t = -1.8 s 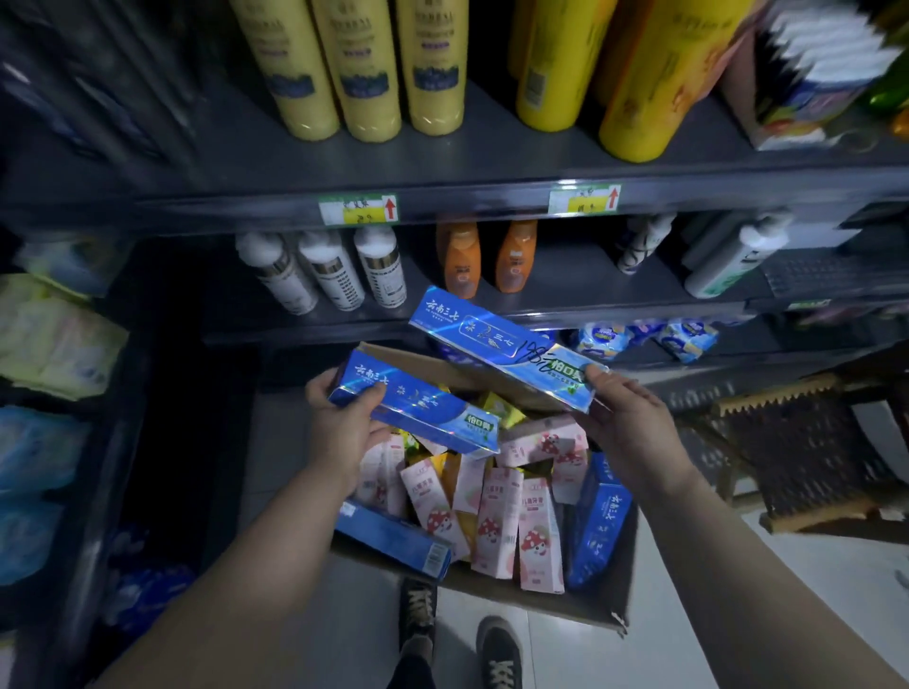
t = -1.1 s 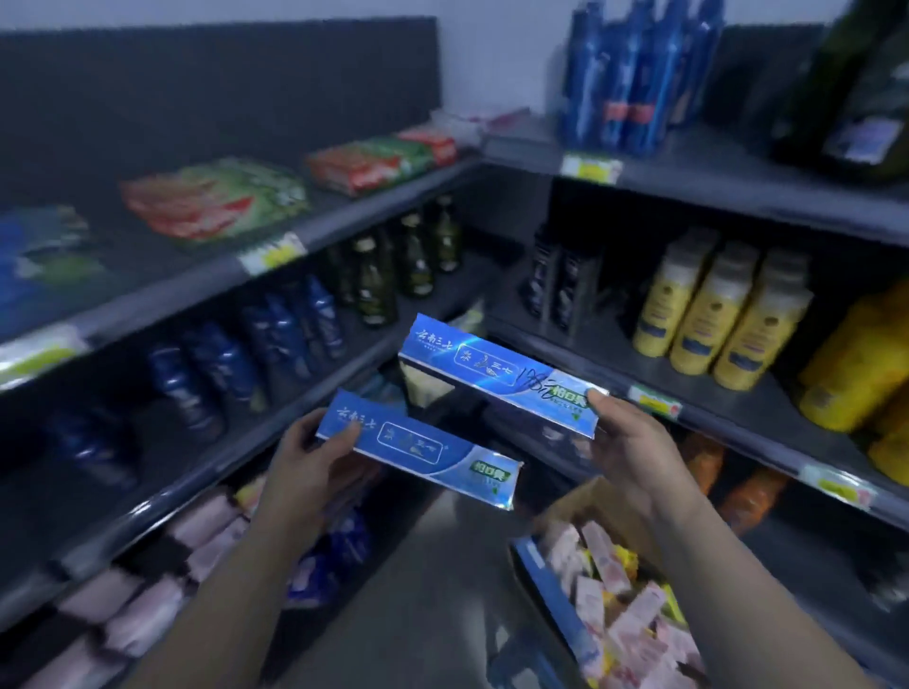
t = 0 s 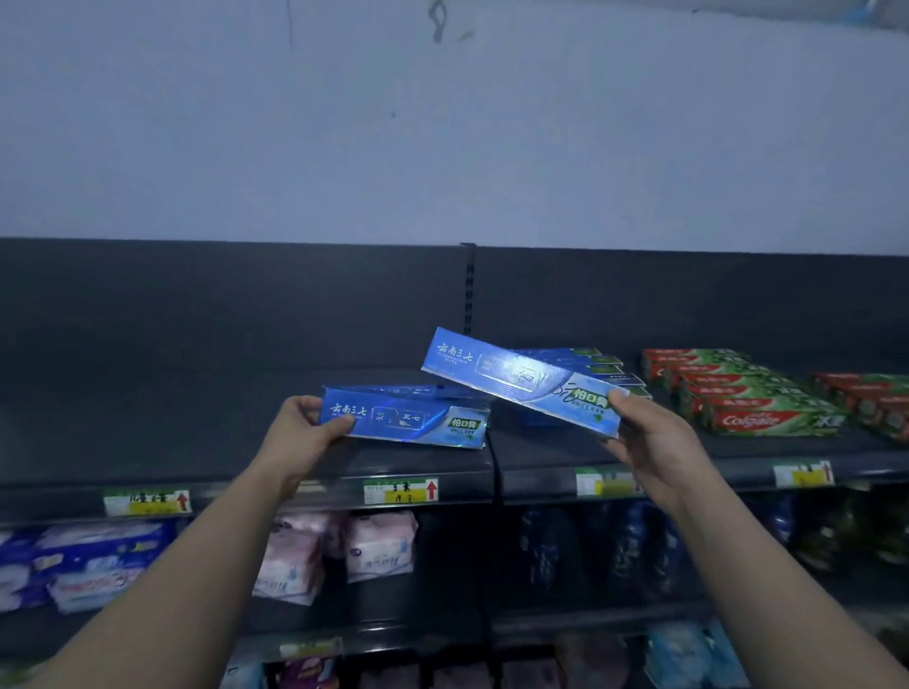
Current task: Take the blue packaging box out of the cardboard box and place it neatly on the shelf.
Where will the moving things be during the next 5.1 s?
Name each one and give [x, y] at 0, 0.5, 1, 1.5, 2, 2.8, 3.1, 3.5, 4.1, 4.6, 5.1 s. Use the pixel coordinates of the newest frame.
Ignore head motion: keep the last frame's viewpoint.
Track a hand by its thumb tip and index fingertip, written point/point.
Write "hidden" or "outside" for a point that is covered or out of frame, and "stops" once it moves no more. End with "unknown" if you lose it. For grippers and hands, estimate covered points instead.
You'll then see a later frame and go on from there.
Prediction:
blue toothpaste box: [405, 419] [400, 406] [402, 384] [404, 372] [410, 355] hidden hidden hidden hidden hidden hidden
blue toothpaste box with marker writing: [523, 381] [475, 424] [426, 407] [420, 391] [424, 377] hidden hidden hidden hidden hidden hidden
left hand: [353, 420]/[339, 413] [356, 423]/[342, 403] [350, 399]/[351, 385] [345, 379]/[348, 375] [405, 357]/[404, 339] outside outside outside outside outside outside
right hand: [605, 386]/[595, 389] [538, 409]/[539, 395] [485, 407]/[487, 394] [476, 391]/[479, 377] [488, 381]/[499, 347] outside unknown

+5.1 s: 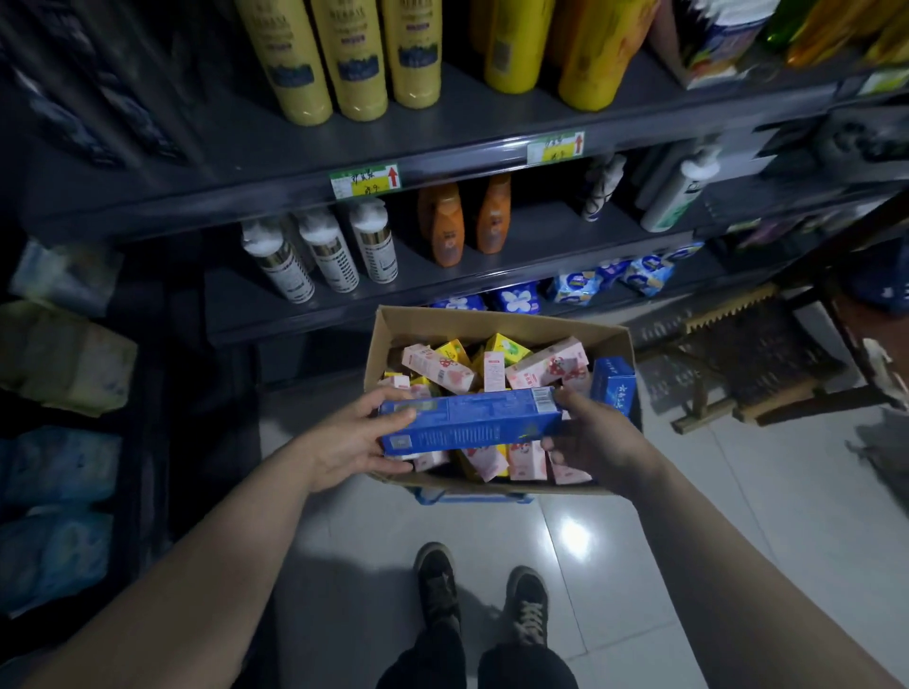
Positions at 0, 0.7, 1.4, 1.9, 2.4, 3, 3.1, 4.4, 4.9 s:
blue toothpaste box with green end: [470, 422] [562, 409] [693, 354] [709, 367] [665, 300] [314, 298] [117, 337] hidden hidden
blue toothpaste box with marker writing: [614, 388] [614, 388] [614, 388] [614, 411] [571, 363] [178, 482] outside hidden hidden
left hand: [418, 415]/[420, 402] [506, 405]/[500, 386] [613, 370]/[586, 356] [609, 381]/[587, 360] [502, 347]/[502, 325] outside outside unknown
right hand: [551, 392]/[536, 406] [645, 420]/[633, 392] [768, 378]/[743, 379] [776, 400]/[759, 400] [740, 330]/[717, 329] [462, 272]/[440, 254] [347, 284]/[321, 261] unknown

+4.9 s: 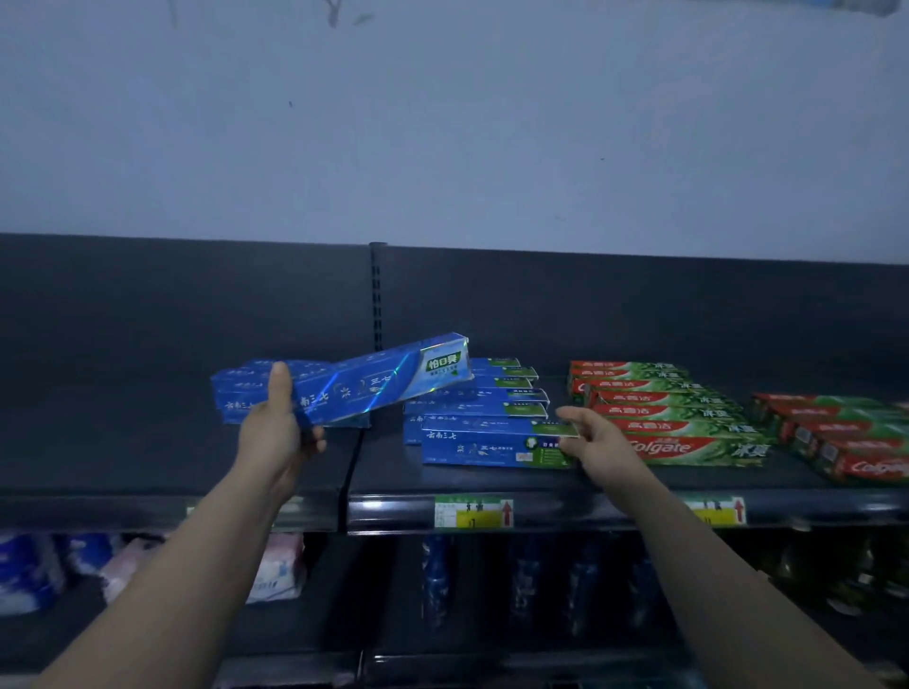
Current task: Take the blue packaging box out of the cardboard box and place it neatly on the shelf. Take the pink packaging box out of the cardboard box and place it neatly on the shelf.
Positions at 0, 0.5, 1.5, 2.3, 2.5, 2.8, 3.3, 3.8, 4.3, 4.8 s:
blue toothpaste box with marker writing: [376, 381] [380, 391] [287, 422] [314, 424] stops
left hand: [281, 359]/[309, 392] [281, 355]/[305, 390] [205, 393]/[205, 392] [520, 574]/[540, 564] outside outside outside outside outside outside
right hand: [559, 443]/[553, 413] [478, 369]/[470, 352] [356, 416]/[375, 397] [633, 686]/[642, 650] outside unknown

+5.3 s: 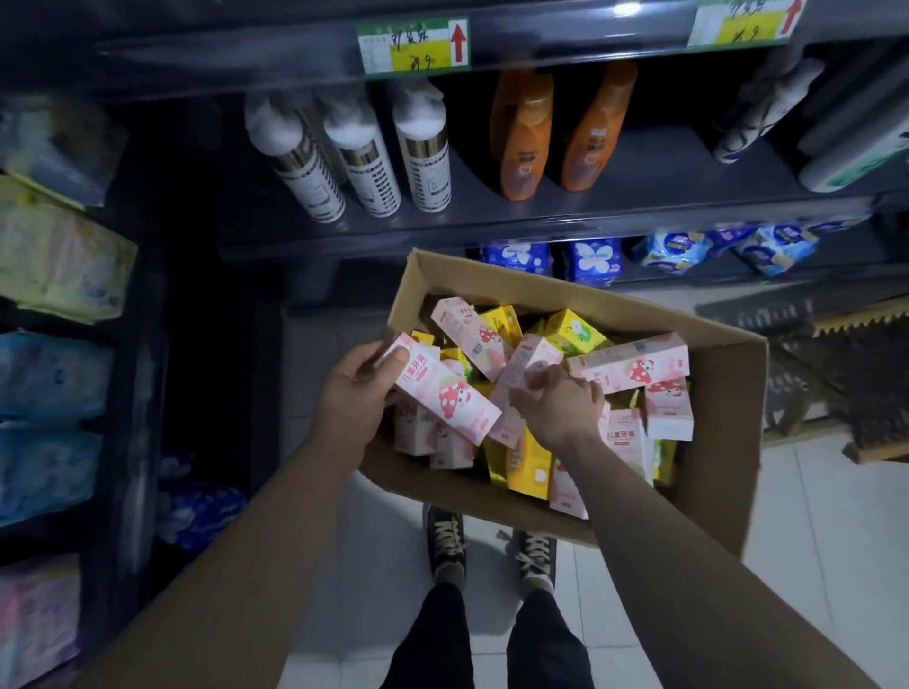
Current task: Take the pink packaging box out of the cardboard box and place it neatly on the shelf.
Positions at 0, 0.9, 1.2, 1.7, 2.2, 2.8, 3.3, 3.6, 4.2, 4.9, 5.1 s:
pink strawberry toothpaste box: [440, 389] [307, 363] [94, 503] hidden hidden hidden hidden hidden hidden hidden hidden
pink strawberry toothpaste box: [521, 385] [501, 339] [359, 366] hidden hidden hidden hidden hidden hidden hidden hidden
left hand: [405, 353]/[402, 346] [224, 344]/[240, 343] outside unknown
right hand: [515, 386]/[531, 384] [507, 294]/[479, 313] [378, 367]/[331, 296] unknown

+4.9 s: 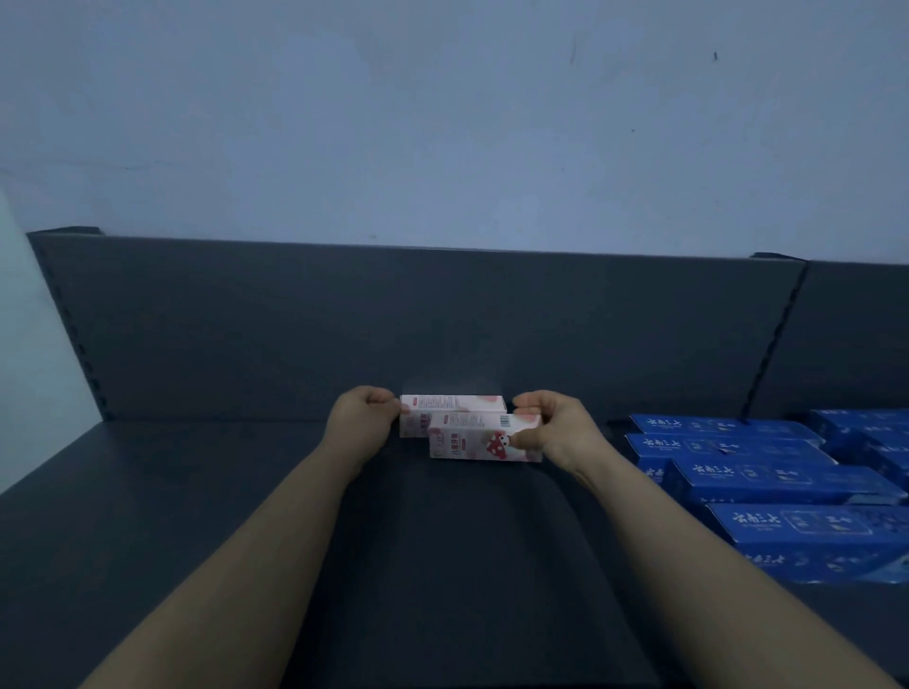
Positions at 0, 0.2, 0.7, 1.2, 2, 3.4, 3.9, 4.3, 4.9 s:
left hand: [397, 401]/[397, 403] [400, 405]/[401, 406] [596, 454]/[588, 443] outside unknown
right hand: [513, 447]/[513, 408] [507, 441]/[519, 399] [663, 480]/[666, 421] outside unknown

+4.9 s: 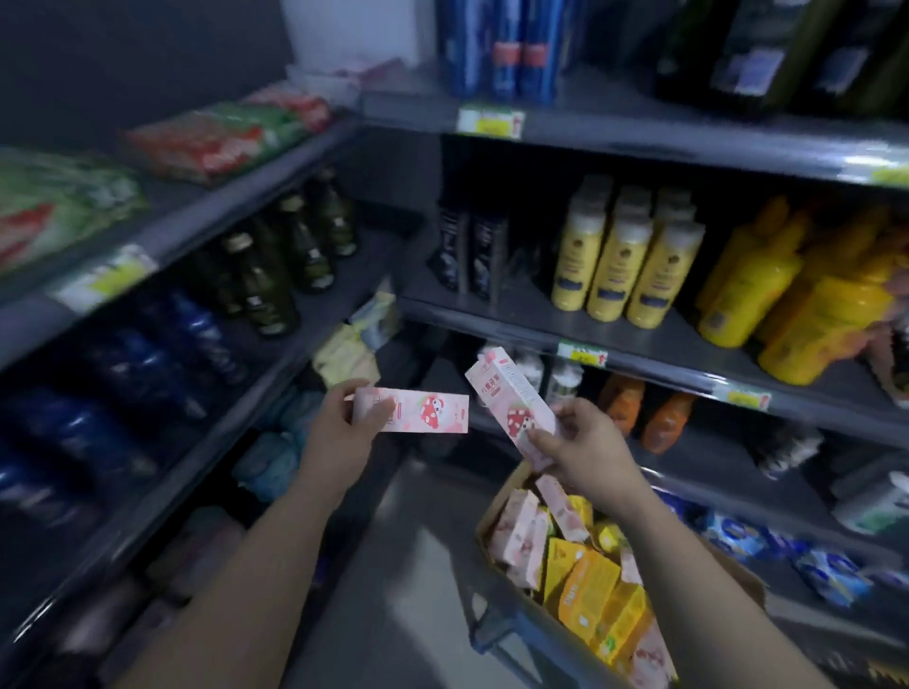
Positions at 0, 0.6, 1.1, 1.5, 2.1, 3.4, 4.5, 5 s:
pink strawberry toothpaste box: [412, 411] outside hidden hidden hidden hidden hidden hidden
pink strawberry toothpaste box: [513, 406] outside hidden hidden hidden hidden hidden hidden
left hand: [392, 398]/[377, 386] outside unknown
right hand: [529, 430]/[545, 421] outside unknown

